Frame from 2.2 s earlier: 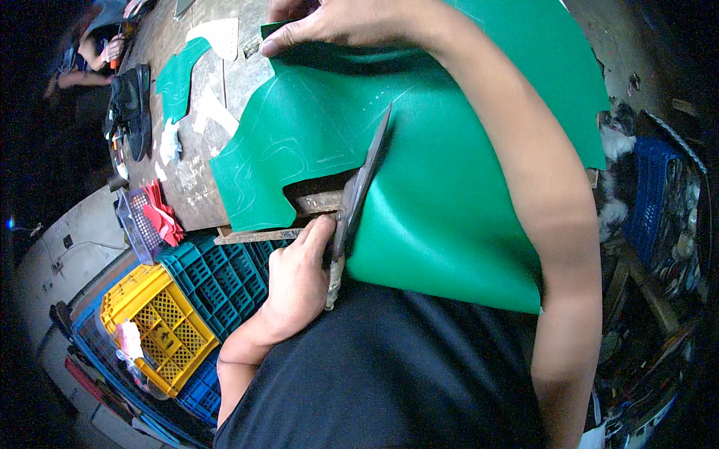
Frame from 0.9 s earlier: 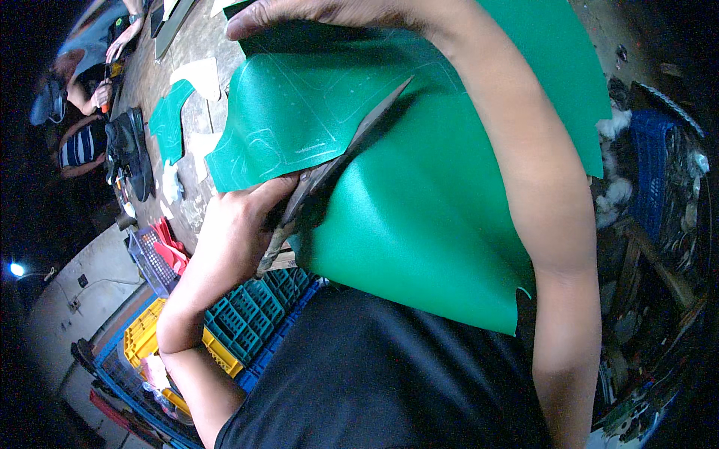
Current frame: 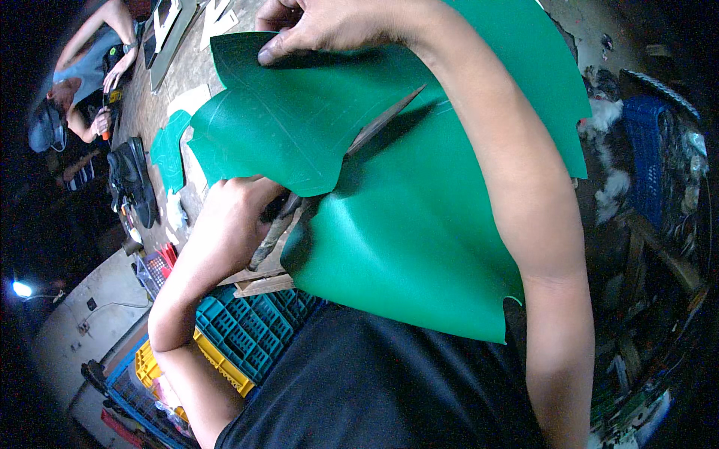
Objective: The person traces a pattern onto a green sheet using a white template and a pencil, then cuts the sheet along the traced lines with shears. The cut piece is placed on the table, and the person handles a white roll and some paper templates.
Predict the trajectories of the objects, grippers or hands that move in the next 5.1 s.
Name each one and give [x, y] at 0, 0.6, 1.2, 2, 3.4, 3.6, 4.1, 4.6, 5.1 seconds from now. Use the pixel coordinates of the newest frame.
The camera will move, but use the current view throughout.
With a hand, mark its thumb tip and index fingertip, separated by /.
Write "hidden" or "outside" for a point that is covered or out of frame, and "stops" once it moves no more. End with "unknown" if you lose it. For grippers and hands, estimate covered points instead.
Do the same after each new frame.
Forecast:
large metal shears: [357, 144] [356, 147] [343, 211] [341, 254] [334, 257] [331, 257] [316, 245] [311, 298] [384, 286]
green sheet with white backing: [416, 185] [418, 186] [417, 196] [447, 170] [399, 229] [400, 232] [421, 198] [462, 193] [496, 179]
left hand: [266, 217]/[288, 187] [276, 222]/[275, 212] [309, 246]/[303, 231] [328, 274]/[323, 259] [266, 282]/[271, 270] [265, 289]/[255, 277] [254, 280]/[250, 271] [292, 331]/[296, 293] [372, 322]/[371, 283]
right hand: [273, 60]/[274, 45] [258, 65]/[252, 50] [243, 128]/[240, 118] [515, 76]/[520, 63] [332, 68]/[325, 42] [322, 74]/[315, 49] [433, 72]/[448, 47] [556, 193]/[552, 165] [589, 219]/[568, 171]

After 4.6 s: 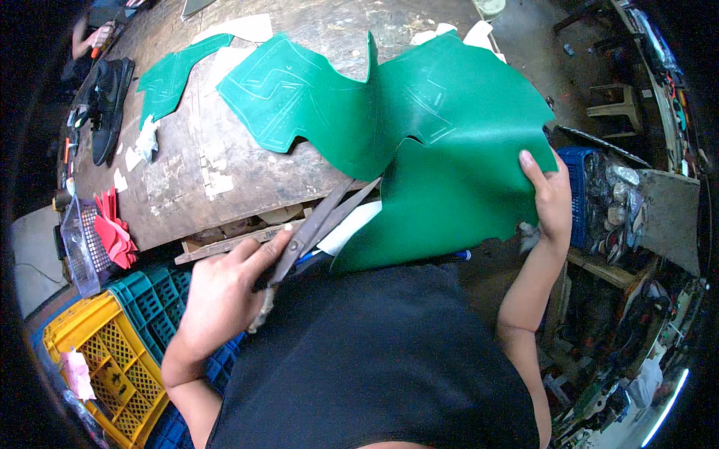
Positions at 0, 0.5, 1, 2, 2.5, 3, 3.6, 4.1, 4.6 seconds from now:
large metal shears: [301, 238] [372, 238] [369, 232] [362, 249] [350, 239] [355, 239] [361, 231] [377, 200] [359, 208]
green sheet with white backing: [449, 157] [459, 170] [459, 175] [449, 168] [443, 174] [438, 186] [445, 189] [454, 205] [439, 193]
left hand: [265, 284]/[288, 227] [353, 281]/[360, 234] [343, 283]/[355, 233] [331, 283]/[351, 239] [326, 276]/[342, 228] [329, 278]/[348, 229] [337, 271]/[354, 223] [336, 229]/[350, 209] [326, 238]/[353, 192]
right hand: [519, 151]/[513, 140] [533, 195]/[514, 166] [519, 179]/[495, 157] [498, 176]/[481, 155] [502, 155]/[514, 132] [361, 110]/[346, 87] [384, 67]/[385, 56] [360, 99]/[357, 82] [418, 71]/[421, 25]

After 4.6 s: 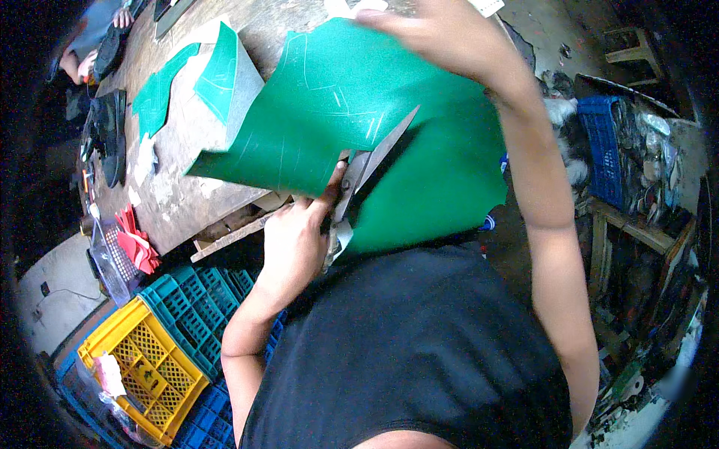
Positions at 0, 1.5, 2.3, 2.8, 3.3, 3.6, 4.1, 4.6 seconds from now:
large metal shears: [351, 182] [362, 223] [353, 218] [363, 218] [366, 217] [358, 218] [354, 225] [346, 231]
green sheet with white backing: [421, 152] [416, 127] [427, 151] [416, 147] [415, 144] [421, 142] [465, 156] [462, 150]
left hand: [323, 218]/[340, 166] [332, 261]/[350, 208] [329, 253]/[341, 202] [357, 258]/[348, 204] [361, 261]/[352, 207] [351, 259]/[345, 206] [337, 241]/[355, 196] [328, 245]/[347, 204]
right hand: [356, 20]/outside [488, 133]/[493, 105] [479, 225]/[466, 172] [447, 193]/[439, 167] [449, 194]/[441, 172] [459, 183]/[453, 160] [495, 187]/[489, 155] [501, 164]/[495, 119]

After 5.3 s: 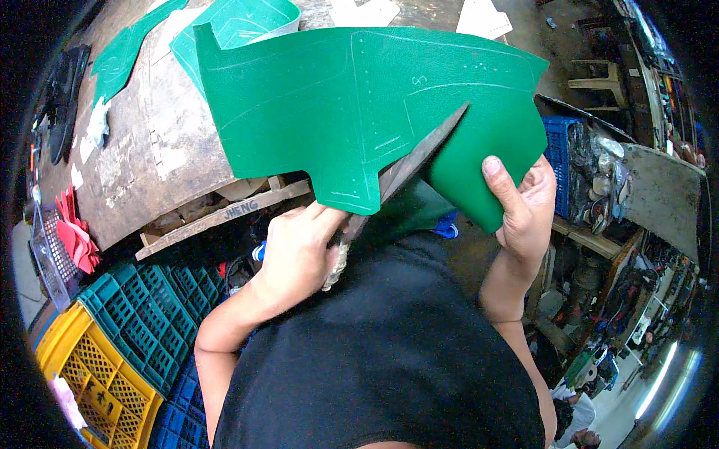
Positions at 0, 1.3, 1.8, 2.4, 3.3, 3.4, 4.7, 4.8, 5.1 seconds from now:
large metal shears: [388, 189] [389, 193] [370, 187] [395, 151] [401, 160] [403, 159] [420, 137] [379, 177] [298, 216]
green sheet with white backing: [466, 152] [478, 148] [472, 152] [479, 140] [475, 156] [476, 156] [453, 169] [441, 171] [426, 188]
left hand: [332, 240]/[350, 206] [347, 234]/[359, 194] [295, 221]/[319, 179] [324, 190]/[330, 145] [319, 212]/[322, 167] [320, 213]/[323, 168] [383, 177]/[404, 118] [336, 216]/[338, 183] [284, 251]/[277, 224]
right hand: [487, 160]/[487, 137] [497, 189]/[492, 160] [525, 169]/[515, 129] [535, 150]/[518, 117] [543, 163]/[527, 130] [542, 163]/[526, 130] [511, 133]/[502, 97] [524, 102]/[538, 75] [500, 91]/[512, 57]

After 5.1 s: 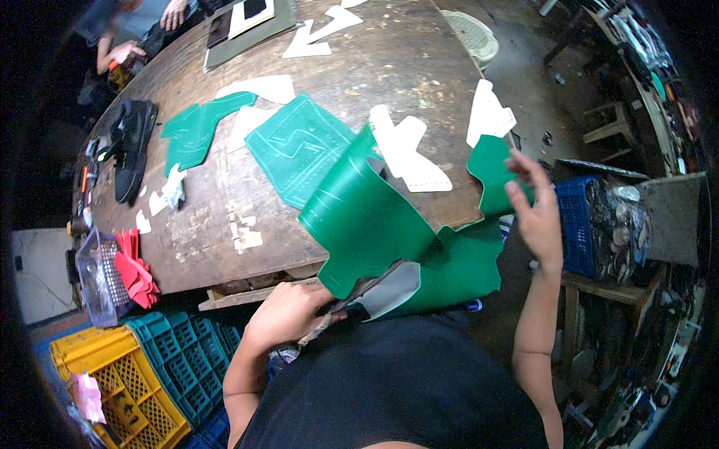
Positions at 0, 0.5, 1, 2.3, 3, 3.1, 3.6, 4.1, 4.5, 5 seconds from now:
large metal shears: [354, 294] [251, 320] [214, 267] [184, 243] [183, 259] stops
green sheet with white backing: [455, 264] [455, 264] [455, 264] [455, 264] [507, 262] [512, 281] [530, 305] [476, 286] [568, 307] [574, 309]
green cut-out with traced pattern: [343, 196] [358, 217] [370, 115] [211, 181] stops
left hand: [338, 320]/[332, 299] [247, 353]/[242, 300] [234, 292]/[217, 250] [196, 275]/[182, 253] [385, 331]/[393, 284] [400, 331]/[415, 297] [445, 339]/[445, 322] [449, 247]/[434, 228] [536, 336]/[568, 303] [527, 352]/[567, 286]
right hand: [505, 187]/[513, 154] [382, 243]/[388, 224] [453, 116]/[423, 25] [418, 170]/[413, 148] [572, 255]/[574, 237] [612, 291]/[615, 274] [630, 349]/[636, 334] [509, 336]/[508, 339] [562, 340]/[603, 317] [581, 325]/[601, 323]

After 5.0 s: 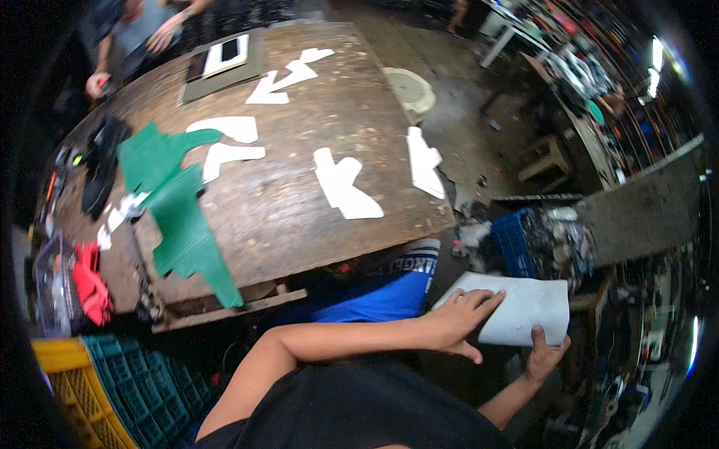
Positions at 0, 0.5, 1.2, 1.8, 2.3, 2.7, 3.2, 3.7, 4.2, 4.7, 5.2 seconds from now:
green sheet with white backing: [517, 309] [515, 336] [474, 319] [472, 233] [470, 218] [510, 219] [468, 224] [586, 209] [608, 216] [591, 209] [610, 213]
left hand: [479, 357]/[503, 288] [489, 350]/[488, 325] [424, 273]/[423, 255] [302, 218]/[298, 220] [246, 310]/[232, 308] [231, 339]/[252, 320] [248, 268]/[236, 267] [529, 239]/[507, 208] [555, 224]/[514, 204] [545, 238]/[512, 218] [574, 266]/[524, 230]
right hand: [530, 326]/[552, 322] [536, 336]/[573, 319] [498, 333]/[507, 304] [483, 243]/[485, 228] [495, 230]/[496, 221] [483, 239]/[477, 226] [482, 246]/[467, 228] [554, 209]/[532, 186] [572, 221]/[537, 203] [559, 214]/[529, 198] [564, 220]/[537, 196]

